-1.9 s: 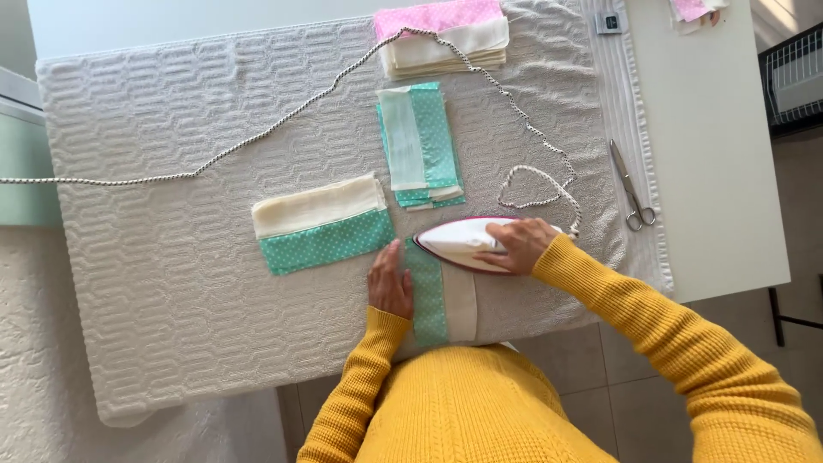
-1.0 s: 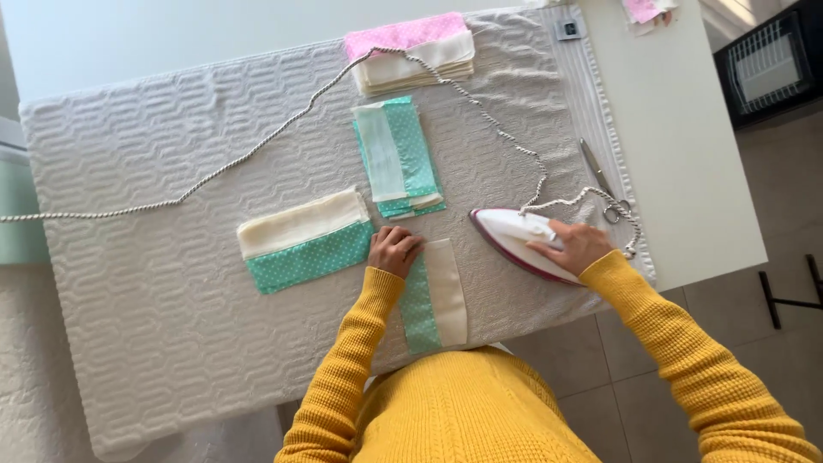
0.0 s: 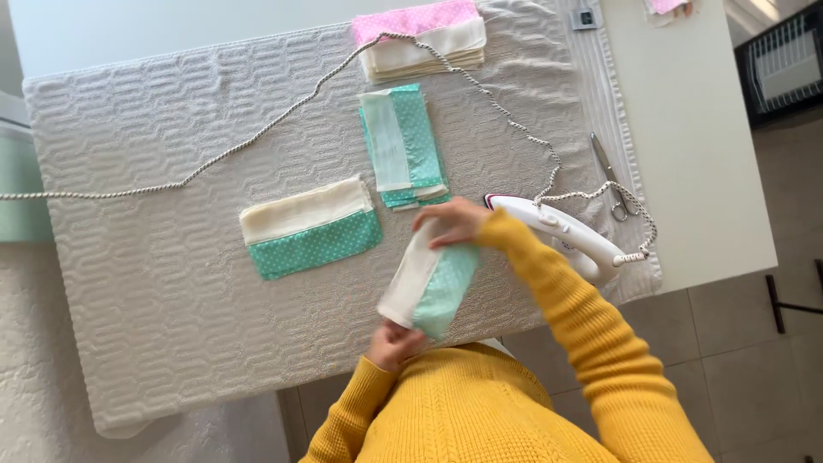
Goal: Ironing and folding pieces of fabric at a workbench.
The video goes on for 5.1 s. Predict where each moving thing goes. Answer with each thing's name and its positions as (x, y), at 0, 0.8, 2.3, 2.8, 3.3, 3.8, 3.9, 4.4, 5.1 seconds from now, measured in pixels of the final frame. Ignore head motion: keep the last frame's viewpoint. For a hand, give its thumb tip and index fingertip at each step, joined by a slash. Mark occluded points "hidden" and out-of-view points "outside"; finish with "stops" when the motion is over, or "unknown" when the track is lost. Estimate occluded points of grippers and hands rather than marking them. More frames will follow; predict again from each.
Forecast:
white and magenta iron: (553, 237) (553, 237) (553, 237) (553, 237) (553, 237) (553, 237) (544, 236) (495, 232) (460, 232)
left hand: (418, 335)/(413, 307) (428, 276)/(428, 253) (381, 253)/(391, 244) (412, 261)/(417, 236) (413, 264)/(417, 238) (410, 262)/(416, 239) (410, 261)/(416, 239) (411, 263)/(416, 239) (396, 271)/(387, 249)
right hand: (428, 246)/(416, 225) (450, 269)/(444, 232) (445, 236)/(443, 232) (447, 237)/(443, 232) (449, 238)/(443, 232) (512, 227)/(512, 216) (529, 234)/(535, 211) (487, 244)/(511, 226) (453, 247)/(472, 228)

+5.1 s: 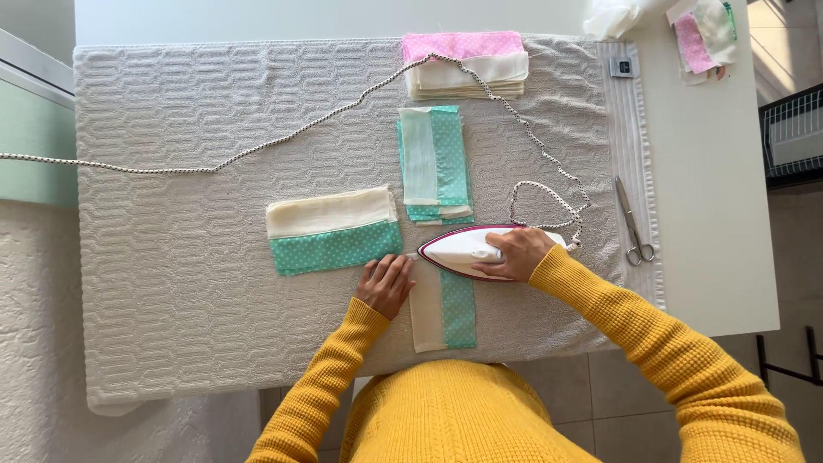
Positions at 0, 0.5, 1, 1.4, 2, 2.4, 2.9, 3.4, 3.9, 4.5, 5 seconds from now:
white and magenta iron: (485, 252) (471, 251) (472, 252) (482, 256) (524, 261) (478, 253) (466, 255) (461, 249) (464, 248) stops
left hand: (414, 282)/(408, 260) (390, 275)/(386, 265) (390, 275)/(389, 267) (402, 284)/(410, 265) (401, 283)/(408, 265) (402, 284)/(407, 266) (394, 278)/(392, 269) stops
right hand: (475, 266)/(495, 250) (455, 267)/(480, 251) (457, 269)/(482, 251) (468, 270)/(491, 254) (512, 267)/(535, 254) (463, 268)/(486, 249) (452, 273)/(476, 253) (446, 265)/(472, 248) (452, 269)/(474, 246) (454, 269)/(475, 246) (455, 263)/(481, 244)

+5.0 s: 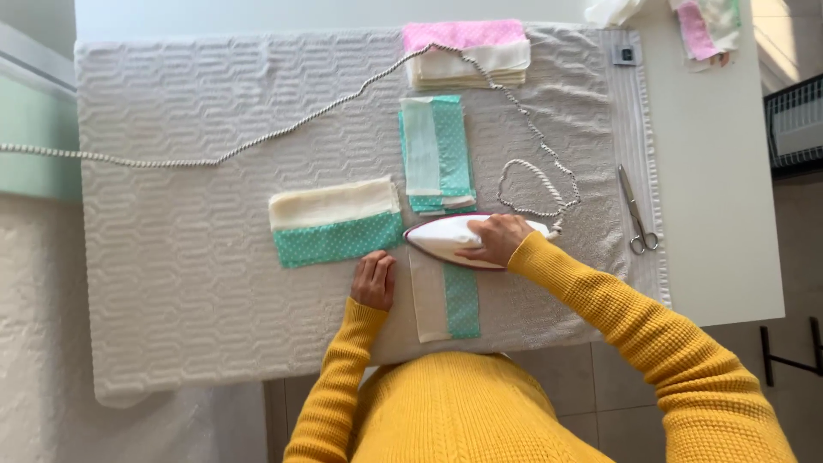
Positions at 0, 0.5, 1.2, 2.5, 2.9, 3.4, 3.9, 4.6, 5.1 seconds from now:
white and magenta iron: (472, 240) (531, 248) (569, 248) stops
teal and cream fabric piece: (445, 292) (449, 286) (452, 285) (442, 133) stops
teal and cream fabric piece: (336, 221) (336, 221) (336, 221) (346, 210) (343, 215) (419, 259) (446, 294) (444, 288) (442, 278)
left hand: (390, 265)/(390, 257) (438, 240)/(438, 230) (444, 238)/(441, 234) (408, 209)/(390, 201) (394, 226)/(384, 212) (430, 270)/(424, 260) (429, 246)/(426, 240) (422, 242)/(421, 235) (421, 268)/(398, 237)
right hand: (457, 253)/(484, 234) (518, 248)/(540, 237) (482, 263)/(496, 239) (429, 257)/(428, 242) (447, 265)/(446, 255) (453, 273)/(457, 248) (456, 245)/(461, 240) (465, 237)/(465, 231) (462, 279)/(478, 242)

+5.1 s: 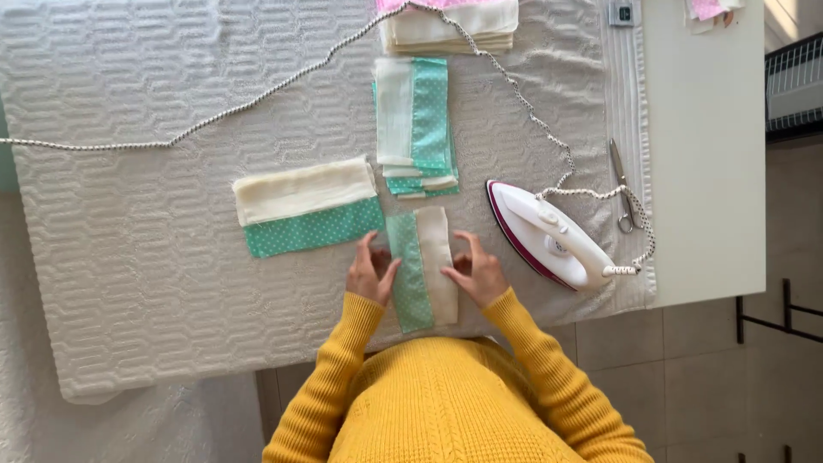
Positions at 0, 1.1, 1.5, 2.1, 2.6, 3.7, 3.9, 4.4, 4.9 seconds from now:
white and magenta iron: (548, 234) (548, 234) (548, 234) (548, 234) (548, 234) (548, 234) (547, 237) (492, 229) (477, 230)
teal and cream fabric piece: (422, 269) (430, 278) (431, 280) (433, 280) (432, 280) (431, 280) (432, 279) (431, 284) (426, 284)
left hand: (400, 261)/(374, 230) (404, 229)/(399, 216) (416, 230)/(412, 228) (407, 237)/(415, 227) (391, 248)/(400, 232) (437, 263)/(432, 228) (439, 263)/(434, 227) (436, 265)/(431, 229) (423, 272)/(409, 242)
right hand: (442, 271)/(458, 232) (444, 224)/(449, 207) (449, 228)/(450, 222) (455, 231)/(451, 224) (456, 231)/(449, 225) (539, 224)/(542, 208) (542, 235)/(566, 218) (486, 242)/(506, 221) (471, 244)/(486, 220)

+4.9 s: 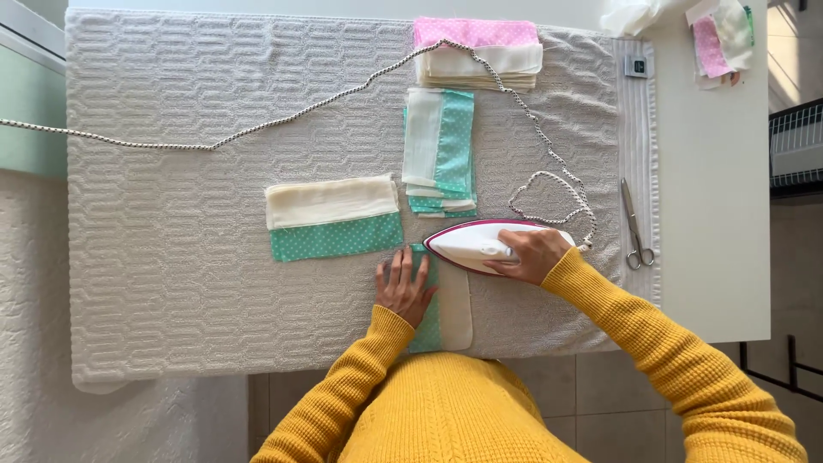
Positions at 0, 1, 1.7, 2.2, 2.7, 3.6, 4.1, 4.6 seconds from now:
white and magenta iron: (492, 248) (472, 244) (494, 246) (479, 243) (467, 244) (471, 241) (470, 239) (504, 247)
stack of teal and cream fabric pieces: (334, 219) (334, 219) (334, 219) (334, 219) (334, 219) (337, 213) (330, 192) (331, 192)
left hand: (435, 287)/(424, 256) (390, 278)/(386, 269) (409, 245)/(409, 239) (397, 257)/(403, 249) (371, 263)/(379, 257) (361, 200)/(344, 175) (364, 188)/(352, 163) (408, 271)/(414, 246)
right hand: (486, 262)/(503, 239) (464, 261)/(483, 241) (487, 260)/(505, 242) (470, 258)/(486, 240) (457, 262)/(477, 241) (465, 256)/(483, 237) (461, 258)/(487, 238) (498, 256)/(523, 241)

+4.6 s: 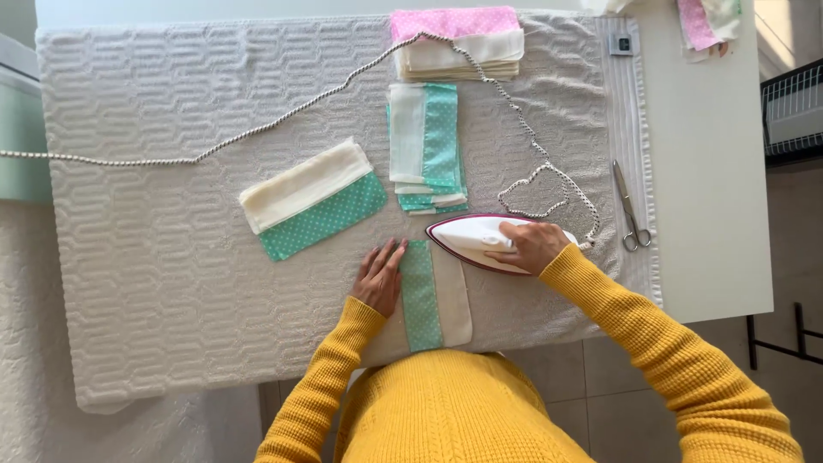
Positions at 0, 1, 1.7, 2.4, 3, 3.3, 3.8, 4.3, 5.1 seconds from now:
white and magenta iron: (492, 243) (552, 245) stops
left hand: (398, 273)/(401, 248) (446, 253)/(441, 248) (421, 341)/(417, 317) (408, 250)/(403, 239) (399, 242)/(398, 236) (392, 249)/(399, 242) (390, 258)/(403, 241) (416, 266)/(426, 240) (419, 268)/(424, 241)
right hand: (487, 252)/(511, 236) (454, 288)/(462, 248) (413, 245)/(405, 209) (445, 246)/(446, 215) (448, 235)/(450, 229) (451, 239)/(451, 234) (455, 242)/(451, 236) (461, 247)/(453, 238) (538, 239)/(562, 229)

